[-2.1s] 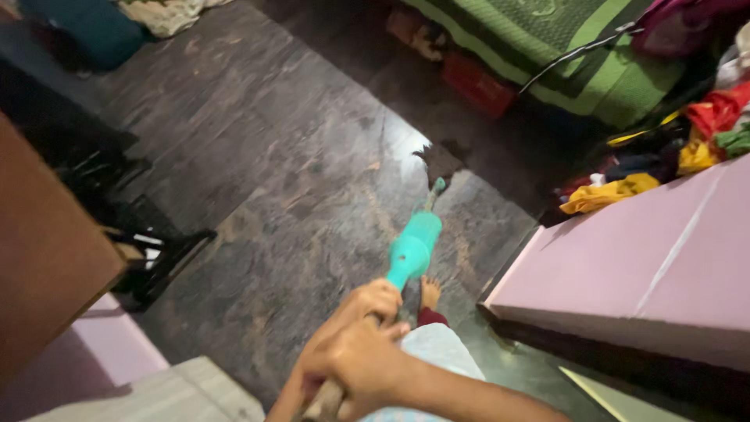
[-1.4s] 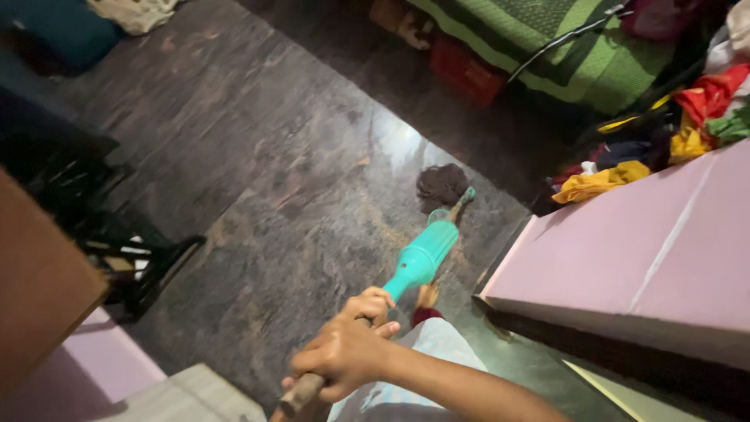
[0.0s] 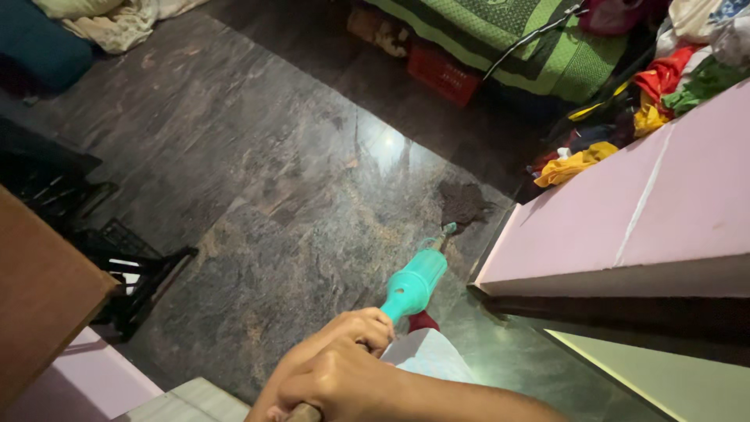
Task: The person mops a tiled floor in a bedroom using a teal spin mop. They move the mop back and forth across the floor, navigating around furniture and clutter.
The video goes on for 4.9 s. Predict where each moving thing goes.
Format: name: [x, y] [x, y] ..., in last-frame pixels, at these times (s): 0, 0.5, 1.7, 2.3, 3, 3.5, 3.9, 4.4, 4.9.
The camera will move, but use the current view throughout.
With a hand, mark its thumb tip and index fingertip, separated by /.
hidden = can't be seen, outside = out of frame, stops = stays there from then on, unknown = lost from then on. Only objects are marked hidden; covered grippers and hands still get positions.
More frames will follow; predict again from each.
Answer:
teal spin mop: [416, 281] [454, 226] [440, 279] [421, 355] [512, 218] [502, 297] outside outside [342, 262]
left hand: [382, 365]/[363, 354] [433, 310]/[408, 299] [419, 358]/[392, 345] outside/[382, 406] [498, 289]/[479, 282] [494, 355]/[477, 351] outside outside [393, 297]/[394, 289]
right hand: [313, 352]/[316, 353] [359, 344]/[378, 329] [345, 413]/[325, 392] outside [452, 314]/[465, 311] [439, 405]/[428, 404] outside outside [397, 361]/[412, 344]

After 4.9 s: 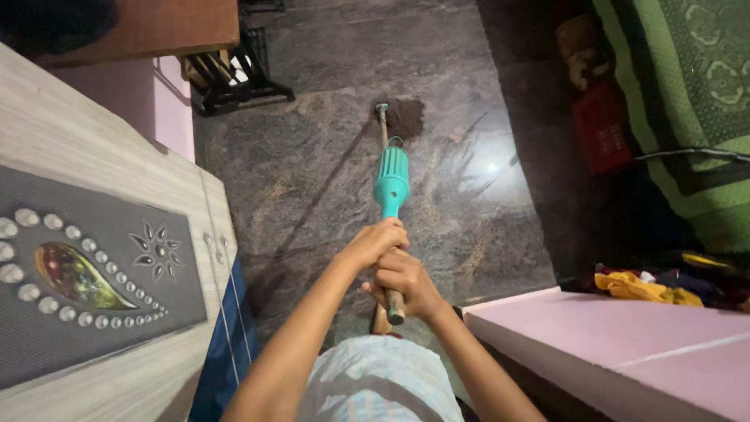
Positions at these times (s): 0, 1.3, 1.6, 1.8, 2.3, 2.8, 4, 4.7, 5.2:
teal spin mop: [393, 183] [395, 323] [406, 231] [398, 167] [374, 252] outside [238, 168] [402, 404] [381, 339]
left hand: [399, 250]/[404, 246] [505, 420]/[502, 401] [496, 293]/[490, 284] [474, 210]/[469, 206] [440, 288]/[431, 290] outside [310, 197]/[303, 202] outside [492, 382]/[484, 376]
right hand: [365, 289]/[389, 288] outside [532, 337]/[539, 342] [495, 219]/[503, 235] [424, 372]/[442, 356] outside [279, 227]/[301, 228] outside outside

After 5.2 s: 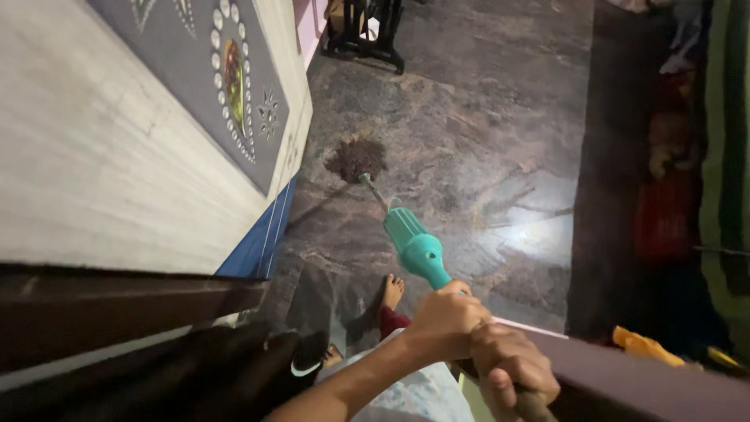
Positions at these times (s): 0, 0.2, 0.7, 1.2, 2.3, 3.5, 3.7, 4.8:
teal spin mop: [414, 243] [403, 175] [406, 121] [412, 225] [429, 89] [434, 97] [438, 67] outside
left hand: [488, 334]/[482, 328] [457, 249]/[449, 252] [434, 188]/[436, 185] [460, 325]/[457, 316] [447, 158]/[437, 162] [452, 185]/[446, 181] [454, 148]/[445, 148] [466, 53]/[465, 53]
right hand: [499, 376]/[499, 381] [441, 272]/[451, 283] [412, 193]/[429, 198] [426, 326]/[445, 339] [414, 162]/[431, 158] [422, 135]/[433, 152] [420, 104]/[434, 123] [446, 18]/[456, 20]

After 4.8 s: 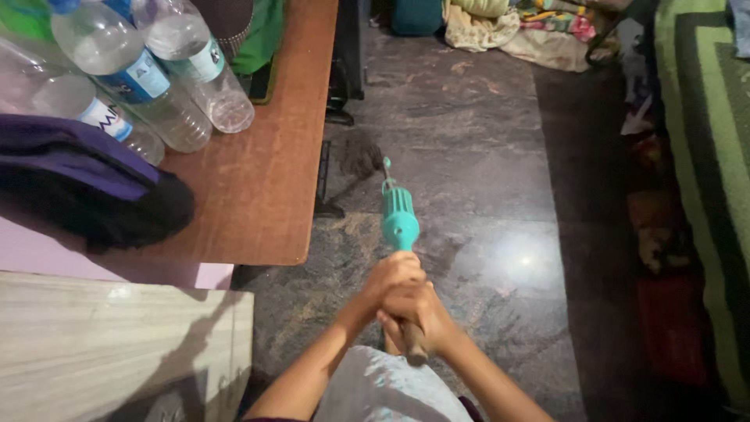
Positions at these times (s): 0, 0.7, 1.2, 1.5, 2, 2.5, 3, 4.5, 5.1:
teal spin mop: [400, 219] [388, 296] [401, 150] [425, 85] [412, 106] [395, 122] [410, 65] [423, 68] [484, 19]
left hand: [422, 286]/[420, 279] [452, 377]/[441, 373] [430, 206]/[422, 206] [459, 122]/[439, 126] [431, 160]/[413, 154] [420, 200]/[421, 201] [434, 147]/[425, 147] [445, 141]/[437, 144] [488, 91]/[476, 93]
right hand: [384, 317]/[398, 321] outside [406, 242]/[419, 243] [437, 178]/[441, 184] [504, 110]/[476, 122] [401, 181]/[417, 199] [404, 131]/[424, 142] [394, 124]/[424, 136] [459, 78]/[480, 78]

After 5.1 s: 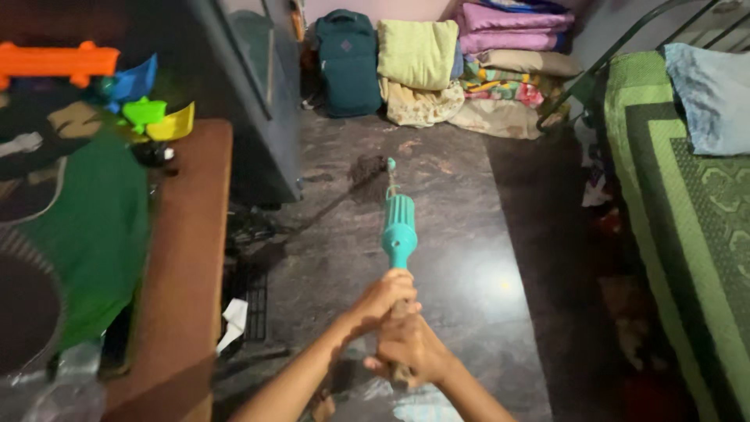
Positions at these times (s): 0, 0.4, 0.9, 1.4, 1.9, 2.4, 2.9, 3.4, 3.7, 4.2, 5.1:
teal spin mop: [400, 231] [422, 178] [399, 322] [396, 368] [444, 224] [453, 227] [381, 375] [427, 310] [484, 240] [494, 221] [396, 368]
left hand: [419, 308]/[406, 306] [435, 244]/[422, 241] [443, 401]/[434, 394] outside [452, 311]/[445, 309] [461, 305]/[448, 299] outside [417, 413]/[405, 400] [470, 314]/[473, 314] [473, 298]/[464, 287] outside
right hand: [368, 363]/[396, 359] [401, 266]/[417, 267] outside outside [427, 341]/[451, 352] [426, 329]/[448, 340] outside outside [442, 346]/[470, 354] [441, 312]/[459, 317] outside

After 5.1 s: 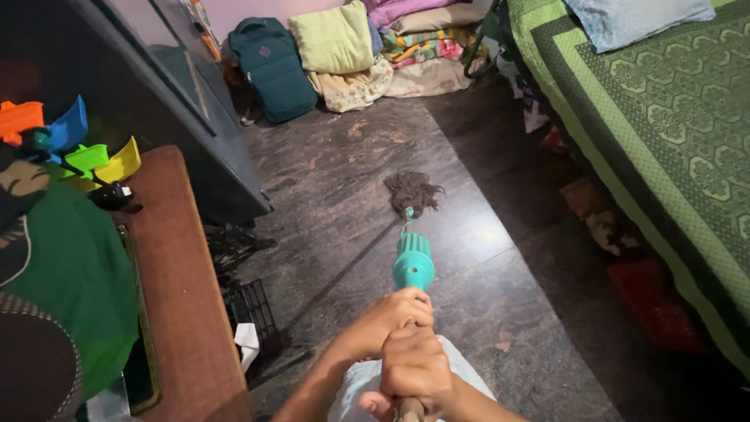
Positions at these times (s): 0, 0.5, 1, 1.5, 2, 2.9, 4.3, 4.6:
teal spin mop: [412, 261] [460, 146] [474, 124] [472, 190] [476, 196] [532, 109] [546, 187] [568, 168]
left hand: [423, 340]/[418, 333] [464, 218]/[461, 215] [477, 199]/[474, 194] [474, 260]/[470, 257] [484, 271]/[459, 265] [512, 179]/[509, 175] [532, 260]/[515, 252] [546, 244]/[535, 236]
right hand: [364, 397]/[398, 392] [439, 229]/[462, 223] [464, 198]/[480, 197] [422, 273]/[454, 277] [415, 277]/[447, 283] [497, 160]/[511, 166] [488, 254]/[515, 265] [522, 238]/[545, 245]

